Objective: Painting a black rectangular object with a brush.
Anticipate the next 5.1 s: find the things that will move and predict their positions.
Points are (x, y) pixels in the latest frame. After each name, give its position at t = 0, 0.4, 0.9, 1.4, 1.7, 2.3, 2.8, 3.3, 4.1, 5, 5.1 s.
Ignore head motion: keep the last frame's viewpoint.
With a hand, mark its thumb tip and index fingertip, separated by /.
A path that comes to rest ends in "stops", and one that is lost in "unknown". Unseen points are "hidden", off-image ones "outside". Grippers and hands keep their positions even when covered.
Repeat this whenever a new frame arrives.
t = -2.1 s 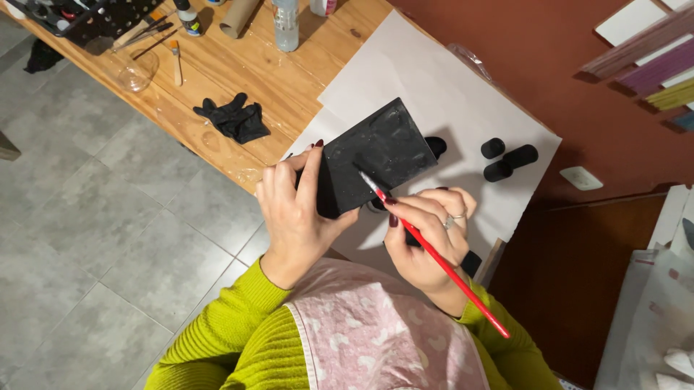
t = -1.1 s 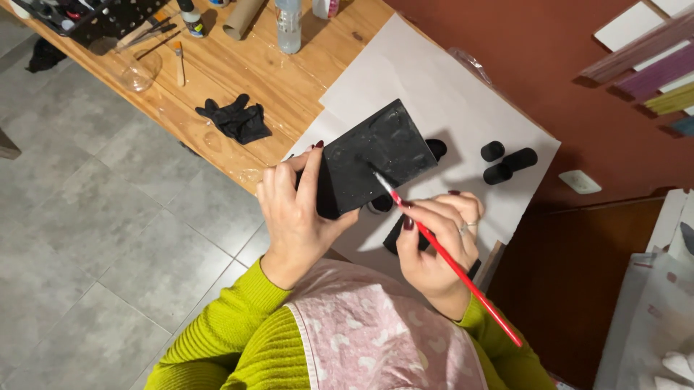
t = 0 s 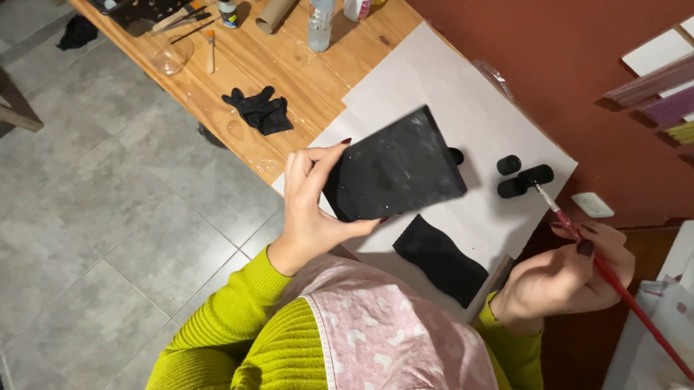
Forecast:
black rectangular tray: (394, 168) (373, 158) (367, 156) (347, 160) (328, 177) (372, 203) (379, 215) (381, 214) (383, 219) (390, 203) (391, 200)
red-handled paintbrush: (607, 273) (609, 275) (563, 263) (554, 261) (556, 257) (566, 245) (596, 231) (601, 272) (599, 244) (609, 250) (607, 249)
left hand: (375, 214)/(347, 148) (366, 232)/(354, 150) (362, 214)/(376, 164) (305, 200)/(377, 162) (263, 218)/(371, 189) (351, 274)/(373, 187) (362, 256)/(370, 179) (364, 252)/(369, 180) (363, 255)/(369, 181) (360, 234)/(352, 169) (361, 230)/(350, 168)
right hand: (577, 248)/(588, 234) (579, 247)/(587, 233) (542, 239)/(552, 237) (526, 244)/(533, 237) (529, 245)/(538, 229) (546, 236)/(555, 221) (571, 215)/(569, 206) (556, 255)/(555, 252) (552, 245)/(545, 226) (571, 221)/(561, 211) (563, 222)/(557, 213)

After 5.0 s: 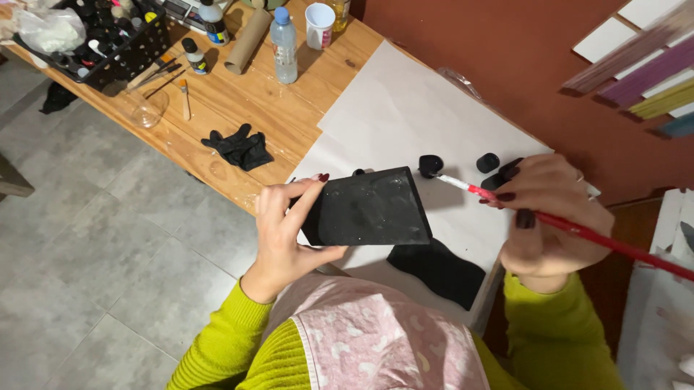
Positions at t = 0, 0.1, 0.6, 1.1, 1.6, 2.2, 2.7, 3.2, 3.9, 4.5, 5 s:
black rectangular tray: (364, 209) (364, 206) (362, 205) (356, 201) (352, 196) (350, 194) (351, 194) (350, 193) (343, 185) (334, 190) (290, 191)
red-handled paintbrush: (564, 224) (563, 223) (561, 217) (560, 223) (562, 244) (559, 255) (558, 256) (557, 253) (566, 243) (548, 210) (498, 180)
left hand: (342, 244)/(321, 182) (342, 239)/(319, 181) (340, 238)/(316, 180) (342, 239)/(312, 176) (338, 230)/(308, 174) (341, 230)/(308, 171) (339, 230)/(308, 172) (339, 228)/(307, 172) (346, 242)/(318, 174) (326, 223)/(344, 204) (242, 218)/(333, 204)
right hand: (526, 202)/(515, 194) (520, 203)/(513, 196) (512, 213)/(513, 202) (510, 219)/(503, 199) (530, 242)/(525, 227) (526, 248)/(513, 236) (525, 247)/(512, 233) (524, 249)/(510, 235) (537, 240)/(526, 229) (533, 208)/(525, 198) (482, 176)/(482, 169)

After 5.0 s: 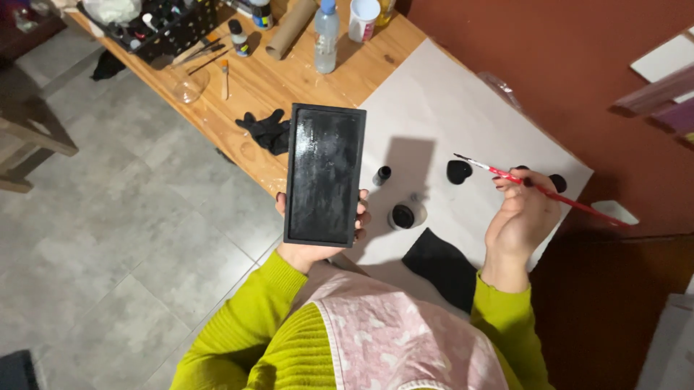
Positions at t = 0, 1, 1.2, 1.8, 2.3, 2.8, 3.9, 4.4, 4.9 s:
black rectangular tray: (323, 174) (267, 205) (271, 210) (280, 207) (349, 204) (362, 206) (369, 209) stops
red-handled paintbrush: (537, 188) (421, 150) (427, 151) (471, 149) (538, 211) (555, 201) (568, 228) (582, 213) (578, 233)
left hand: (274, 195)/(364, 192) (224, 228)/(304, 227) (226, 235)/(303, 235) (240, 224)/(308, 234) (305, 199)/(358, 241) (317, 195)/(369, 246) (324, 195)/(369, 252) (324, 198)/(370, 255) (327, 199)/(374, 255)
right hand: (520, 182)/(521, 176) (410, 155)/(407, 157) (414, 153)/(409, 158) (460, 148)/(459, 143) (485, 204)/(490, 200) (496, 193)/(503, 190) (497, 201)/(503, 206) (531, 195)/(536, 188) (528, 218)/(523, 222)

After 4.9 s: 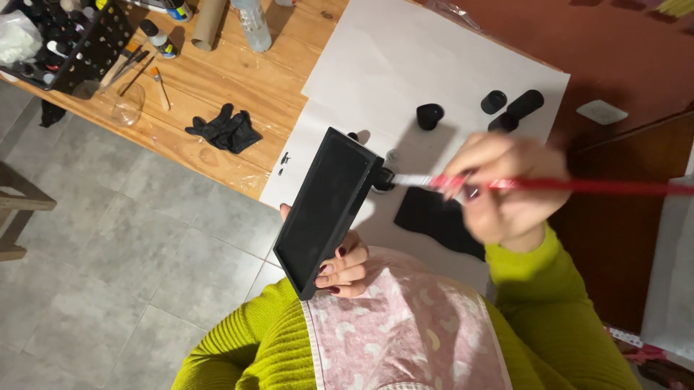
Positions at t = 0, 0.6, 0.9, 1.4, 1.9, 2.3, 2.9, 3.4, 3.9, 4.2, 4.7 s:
red-handled paintbrush: (537, 184) (538, 139) (538, 139) (491, 270) (476, 275) (470, 300) (470, 300) (483, 223) (511, 220) (517, 200) (538, 198)
left hand: (279, 207)/(336, 256) (279, 207)/(335, 259) (279, 206)/(336, 258) (279, 202)/(345, 245) (277, 203)/(342, 246) (280, 204)/(343, 249) (280, 204)/(346, 246) (280, 202)/(339, 250) (279, 206)/(337, 253) (280, 206)/(339, 253) (280, 205)/(333, 253)
right hand: (479, 181)/(476, 185) (484, 129)/(494, 125) (492, 134)/(499, 127) (449, 226)/(454, 221) (433, 233)/(432, 235) (417, 247)/(417, 248) (411, 266)/(416, 262) (429, 227)/(419, 221) (460, 209)/(452, 200) (457, 194)/(448, 192) (480, 177)/(470, 171)

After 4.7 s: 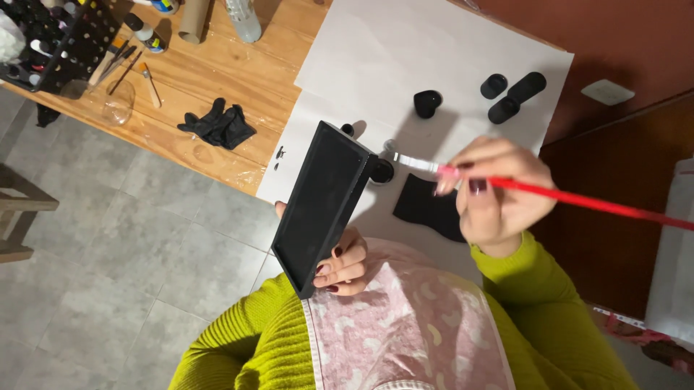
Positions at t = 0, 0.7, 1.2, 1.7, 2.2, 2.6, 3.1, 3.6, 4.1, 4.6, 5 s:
black rectangular tray: (323, 206) (332, 231) stops
red-handled paintbrush: (539, 191) (561, 195) (563, 215) (561, 240) (558, 237) (561, 208) (561, 195) (561, 185) (551, 161) (557, 186) (560, 219)
left hand: (275, 204)/(329, 253) (272, 200)/(329, 264) (262, 194)/(298, 235) (266, 189)/(301, 227) (263, 191)/(298, 231) (258, 195)/(293, 235) (256, 201)/(290, 242) (257, 202)/(292, 243) (257, 202)/(291, 243) (262, 199)/(296, 240) (281, 192)/(334, 250)
right hand: (477, 170)/(467, 164) (512, 199)/(493, 194) (508, 212)/(494, 213) (510, 235)/(499, 225) (502, 230)/(488, 223) (512, 216)/(496, 215) (505, 194)/(490, 196) (489, 190)/(473, 194) (465, 165)/(448, 161) (491, 188)/(477, 187) (509, 214)/(494, 212)

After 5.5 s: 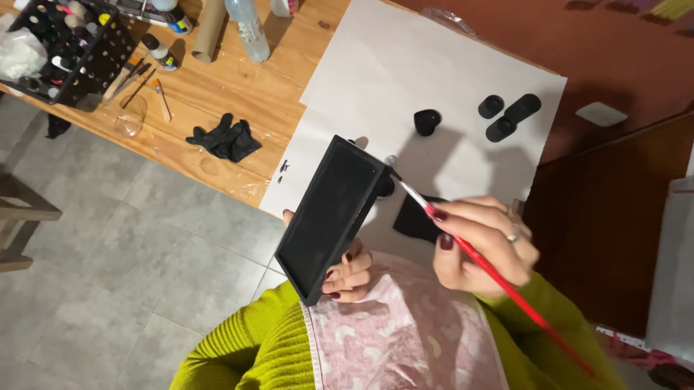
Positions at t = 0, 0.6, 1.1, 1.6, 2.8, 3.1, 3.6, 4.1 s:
red-handled paintbrush: (490, 271) (478, 278) (469, 307) (499, 251) (506, 243) (495, 256) (500, 292) (533, 209)
right hand: (450, 233)/(453, 220) (432, 237)/(428, 231) (428, 259)/(423, 255) (445, 248)/(435, 248) (447, 237)/(439, 238) (437, 243)/(429, 241) (444, 259)/(444, 252) (482, 194)/(473, 186)

